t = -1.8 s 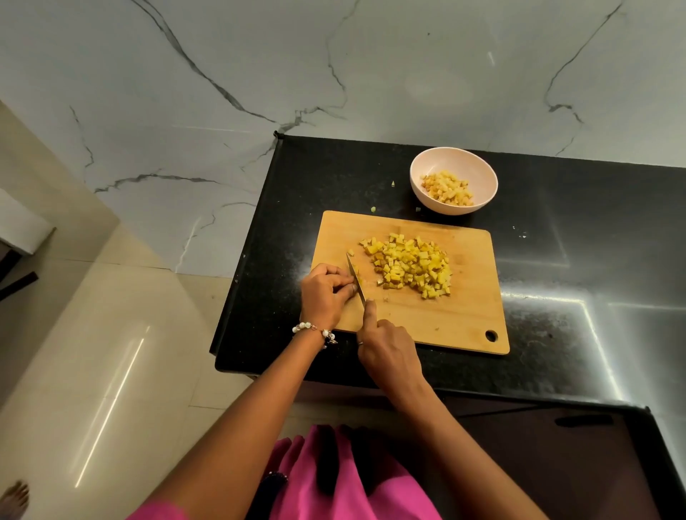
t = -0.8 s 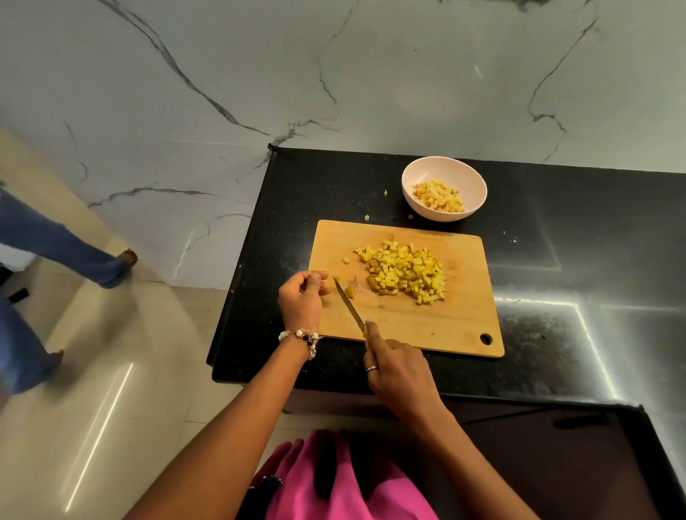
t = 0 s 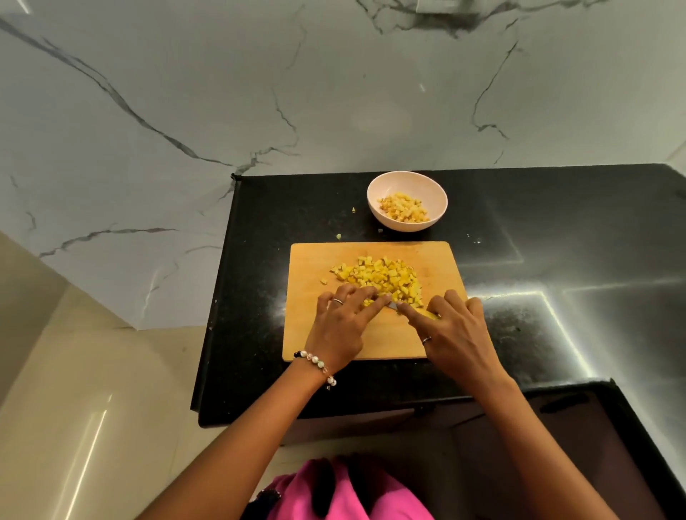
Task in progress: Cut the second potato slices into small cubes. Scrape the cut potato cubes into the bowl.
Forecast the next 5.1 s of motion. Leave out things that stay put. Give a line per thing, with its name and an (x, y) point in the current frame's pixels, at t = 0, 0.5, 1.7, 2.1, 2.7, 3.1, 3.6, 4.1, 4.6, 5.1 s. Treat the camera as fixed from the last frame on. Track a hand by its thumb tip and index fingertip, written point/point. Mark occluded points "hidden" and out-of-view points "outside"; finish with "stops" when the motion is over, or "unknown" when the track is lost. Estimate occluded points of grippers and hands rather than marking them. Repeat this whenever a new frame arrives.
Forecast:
yellow-handled knife: (407, 311) (417, 308) (437, 286) (434, 287) (447, 283) (452, 277) (473, 259) (465, 236) (459, 219) (455, 201)
wooden cutting board: (377, 299) (377, 299) (377, 299) (379, 298) (374, 305) (381, 288) (395, 244) (386, 248) (385, 246) (390, 243)
pile of potato cubes: (381, 279) (381, 279) (381, 279) (381, 279) (384, 286) (389, 271) (401, 224) (381, 231) (376, 229) (375, 232)
left hand: (351, 320)/(383, 294) (327, 310)/(354, 278) (330, 270)/(332, 273) (324, 286)/(290, 272) (289, 270)/(280, 289) (284, 247)/(284, 264) (297, 206)/(293, 219) (293, 219)/(282, 228) (296, 217)/(289, 229) (300, 213)/(302, 225)
right hand: (419, 328)/(404, 301) (433, 325)/(423, 303) (449, 301)/(446, 304) (447, 298)/(448, 308) (458, 297)/(454, 308) (473, 297)/(469, 291) (509, 265)/(483, 247) (494, 242)/(475, 227) (490, 223)/(469, 210) (483, 207)/(468, 193)

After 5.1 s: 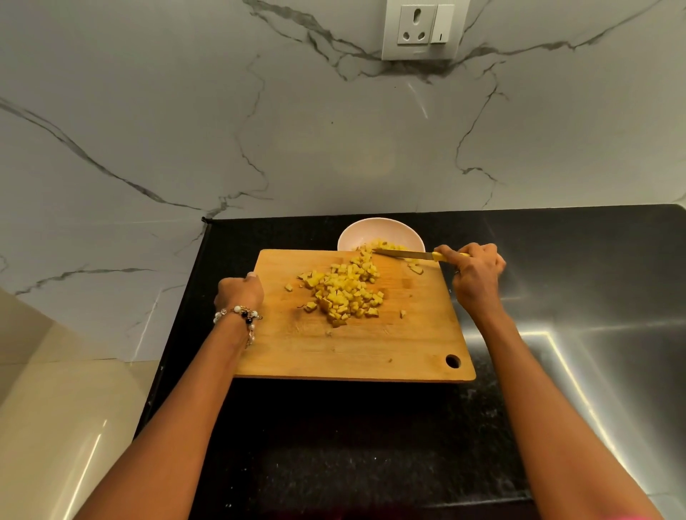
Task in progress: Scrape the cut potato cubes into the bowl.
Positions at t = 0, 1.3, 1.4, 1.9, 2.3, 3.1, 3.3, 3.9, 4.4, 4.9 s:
yellow-handled knife: (431, 256) (436, 258) (433, 251) (429, 253) (429, 312) (435, 262) (433, 250) (415, 308) (426, 296) (433, 269)
wooden cutting board: (352, 311) (336, 310) (335, 310) (340, 315) (361, 308) (364, 308) (367, 310) (374, 304) (376, 309) (379, 305)
pile of potato cubes: (344, 287) (326, 288) (326, 288) (332, 291) (355, 284) (353, 280) (355, 282) (363, 277) (367, 271) (364, 263)
left hand: (253, 275)/(255, 288) (233, 279)/(236, 292) (232, 279)/(238, 293) (237, 281)/(241, 294) (261, 275)/(251, 281) (267, 265)/(267, 275) (271, 266)/(270, 275) (277, 269)/(265, 275) (276, 268)/(272, 277) (281, 263)/(278, 273)
right hand: (462, 265)/(445, 249) (467, 263)/(445, 252) (462, 255)/(442, 244) (464, 259)/(441, 245) (469, 318)/(436, 299) (456, 268)/(444, 254) (457, 253)/(444, 240) (451, 311)/(421, 294) (458, 301)/(433, 285) (459, 271)/(443, 257)

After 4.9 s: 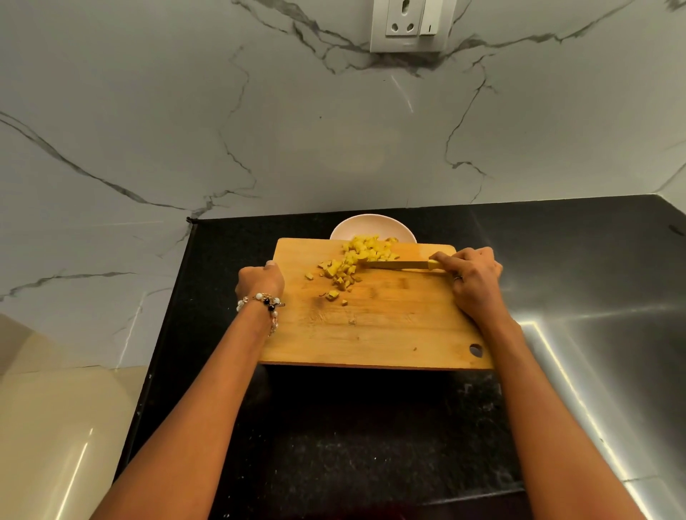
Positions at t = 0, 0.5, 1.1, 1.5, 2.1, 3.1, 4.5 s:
yellow-handled knife: (427, 265) (423, 246) (409, 286) (403, 306) (409, 263) (461, 258) (398, 251)
wooden cutting board: (373, 302) (373, 304) (377, 305) (389, 313) (389, 307) (379, 307) (372, 307)
pile of potato cubes: (356, 261) (350, 265) (353, 264) (363, 272) (370, 247) (376, 243) (376, 243)
left hand: (272, 264)/(269, 274) (275, 264)/(272, 274) (277, 269)/(266, 276) (287, 270)/(273, 275) (292, 262)/(288, 271) (279, 264)/(273, 273) (270, 259)/(269, 270)
right hand: (453, 266)/(435, 252) (442, 248)/(432, 235) (446, 292)/(416, 273) (433, 311)/(408, 291) (437, 266)/(420, 250) (487, 267)/(475, 252) (425, 255)/(414, 239)

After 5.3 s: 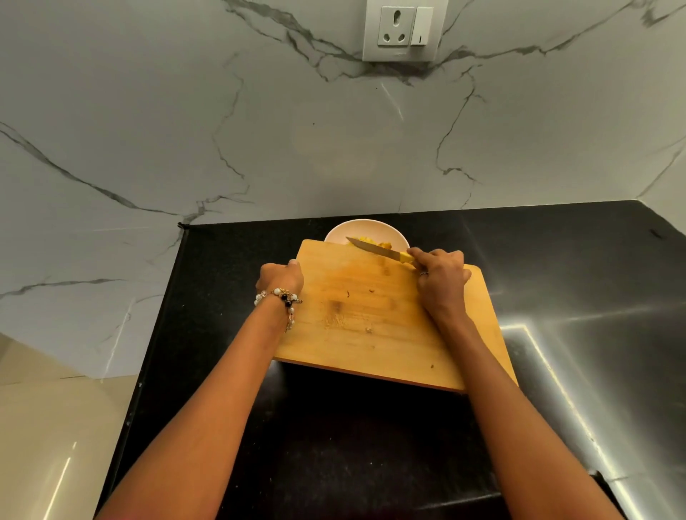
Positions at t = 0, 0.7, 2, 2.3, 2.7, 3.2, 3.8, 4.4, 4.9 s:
yellow-handled knife: (400, 256) (394, 312) (407, 255) (402, 271) (396, 278) (392, 268) (416, 254) (410, 257) (397, 263)
wooden cutting board: (390, 313) (376, 306) (340, 352) (319, 390) (319, 393) (317, 400) stops
left hand: (295, 262)/(289, 270) (277, 263)/(265, 270) (228, 312)/(230, 326) (199, 352)/(208, 373) (206, 374)/(214, 387) (329, 297)/(346, 251) (346, 263)/(369, 224) (344, 256)/(351, 239) (333, 232)/(331, 237)
right hand: (424, 262)/(413, 246) (425, 314)/(404, 297) (424, 263)/(423, 258) (419, 285)/(423, 274) (418, 296)/(413, 282) (417, 280)/(414, 267) (444, 260)/(439, 249) (435, 264)/(432, 251) (422, 279)/(419, 264)

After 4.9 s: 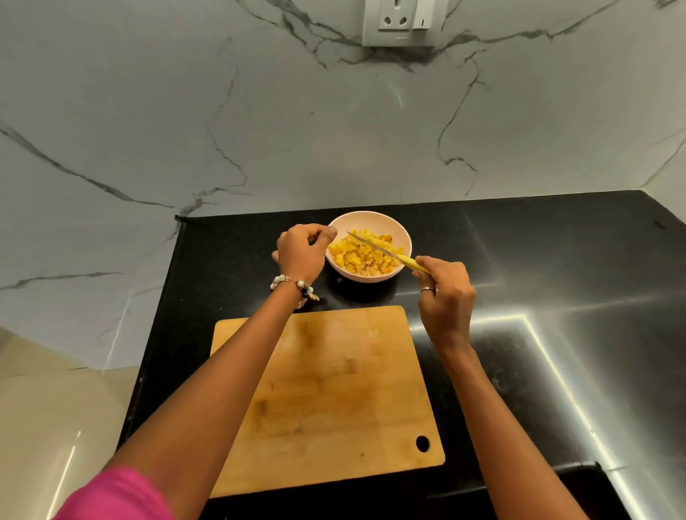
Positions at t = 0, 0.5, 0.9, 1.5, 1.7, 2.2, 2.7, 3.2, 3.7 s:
yellow-handled knife: (398, 256) (370, 350) (365, 366) stops
left hand: (333, 225)/(331, 230) (272, 292)/(279, 292) (255, 310)/(260, 313) (285, 278)/(289, 271) (291, 276)/(293, 270) (290, 266)/(292, 270) (293, 255)/(293, 253) (339, 242)/(342, 236) (341, 246)/(338, 247)
right hand: (423, 272)/(420, 258) (391, 377)/(387, 363) (363, 398)/(371, 378) (325, 277)/(324, 276) (325, 283)/(322, 282) (333, 289)/(328, 289) (332, 290)/(331, 289) (379, 243)/(367, 240) (366, 269)/(364, 269)

